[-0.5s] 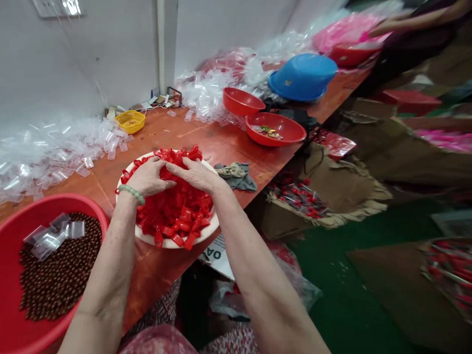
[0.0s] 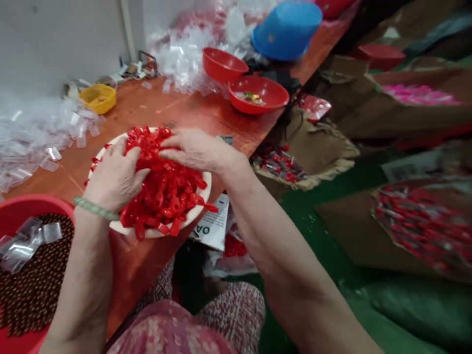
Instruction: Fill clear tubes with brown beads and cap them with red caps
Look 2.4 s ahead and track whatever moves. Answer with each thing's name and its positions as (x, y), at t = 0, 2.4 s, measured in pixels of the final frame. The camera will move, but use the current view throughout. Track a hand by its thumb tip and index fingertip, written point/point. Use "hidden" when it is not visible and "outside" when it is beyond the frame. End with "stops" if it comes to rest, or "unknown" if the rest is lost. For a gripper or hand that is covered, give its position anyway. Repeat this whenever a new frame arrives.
translucent plastic bag of red caps: (232, 251) (243, 243)
left hand: (146, 171)/(142, 155) (242, 258)/(238, 263)
right hand: (161, 153)/(162, 159) (286, 243)/(285, 238)

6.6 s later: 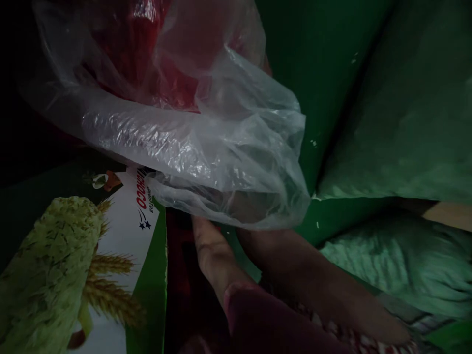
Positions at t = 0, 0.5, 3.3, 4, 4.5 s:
clear tube with brown beads: hidden hidden hidden (201, 298) (216, 312)
red plastic cap: hidden (192, 198) (175, 262) outside (183, 344)
red plastic cap: hidden hidden hidden (162, 341) (170, 325)

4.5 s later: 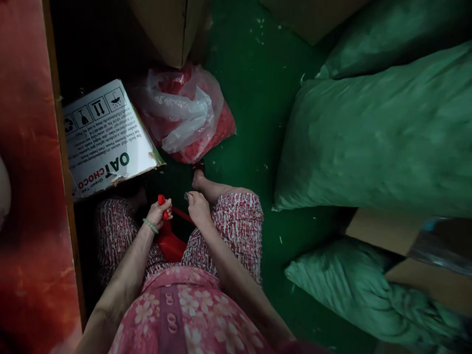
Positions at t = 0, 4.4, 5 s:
clear tube with brown beads: (187, 197) (181, 181) (179, 196)
red plastic cap: (165, 213) (175, 187) (172, 206)
red plastic cap: (161, 200) (172, 176) (167, 190)
left hand: (173, 199)/(170, 204) (177, 176)/(184, 177) (171, 188)/(182, 194)

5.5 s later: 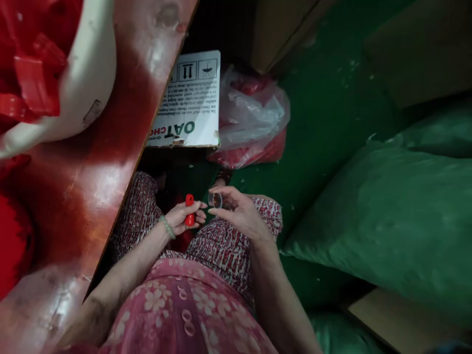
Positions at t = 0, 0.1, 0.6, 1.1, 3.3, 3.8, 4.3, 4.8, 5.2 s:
clear tube with brown beads: (215, 200) (213, 203) (235, 217) (227, 217) outside outside outside outside outside
red plastic cap: (190, 217) (182, 225) (178, 234) (178, 233) hidden hidden hidden hidden hidden
red plastic cap: (190, 201) (183, 207) (183, 215) (183, 214) hidden hidden hidden hidden hidden
left hand: (202, 201)/(204, 207) (198, 211)/(198, 213) (197, 224)/(194, 223) (199, 221)/(196, 221) (44, 243)/(49, 232) unknown
right hand: (207, 209)/(210, 193) (207, 213)/(210, 197) (222, 221)/(229, 210) (213, 221)/(220, 209) outside (33, 272)/(44, 270) outside outside outside

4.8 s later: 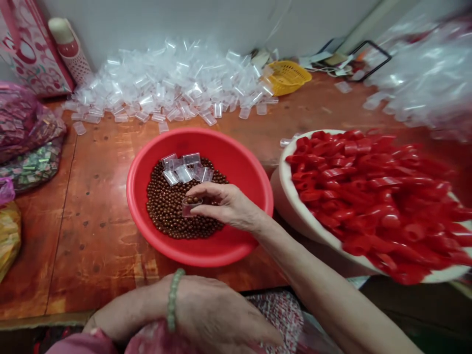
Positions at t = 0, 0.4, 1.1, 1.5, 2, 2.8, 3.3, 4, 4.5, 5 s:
clear tube with brown beads: (190, 206) (192, 205) (183, 203) (184, 199) (184, 187) (223, 219) (226, 224) (227, 228) (225, 231) (225, 233)
red plastic cap: hidden hidden hidden hidden hidden (296, 249) (246, 237) (250, 252) (268, 225) (232, 220)
left hand: outside/(273, 351) (187, 218)/(179, 192) (192, 217)/(202, 197) (189, 207)/(196, 189) (196, 199)/(199, 186) (245, 232)/(238, 221) (250, 237)/(244, 225) (260, 248)/(245, 225) (247, 236)/(242, 227) (252, 243)/(236, 248)
right hand: (190, 213)/(184, 199) (191, 209)/(186, 196) (188, 209)/(189, 203) (197, 203)/(200, 188) (265, 251)/(258, 243) (299, 259)/(296, 254) (241, 251)/(240, 237) (239, 255)/(245, 254) (274, 227)/(271, 216) (232, 219)/(235, 215)

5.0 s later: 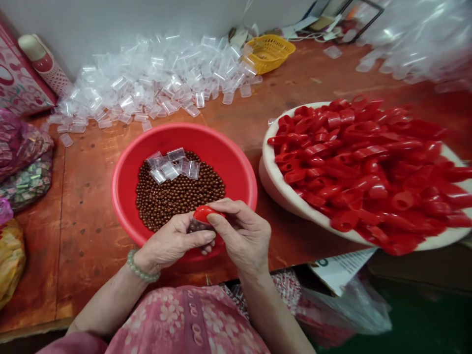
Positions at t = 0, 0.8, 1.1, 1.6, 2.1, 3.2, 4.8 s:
clear tube with brown beads: (199, 228) (192, 227) (190, 226) (178, 218) (180, 216) (179, 217) (188, 241)
red plastic cap: (206, 214) (198, 208) (196, 207) (180, 198) (183, 198) (183, 201) (185, 223)
left hand: (221, 235)/(213, 241) (181, 187)/(207, 228) (184, 188)/(204, 224) (169, 183)/(194, 211) (173, 183)/(203, 211) (167, 181)/(196, 217) (186, 210)/(200, 223)
right hand: (207, 214)/(208, 210) (202, 207)/(201, 208) (198, 206)/(195, 206) (181, 201)/(179, 198) (184, 201)/(184, 195) (180, 204)/(178, 203) (183, 248)/(180, 219)

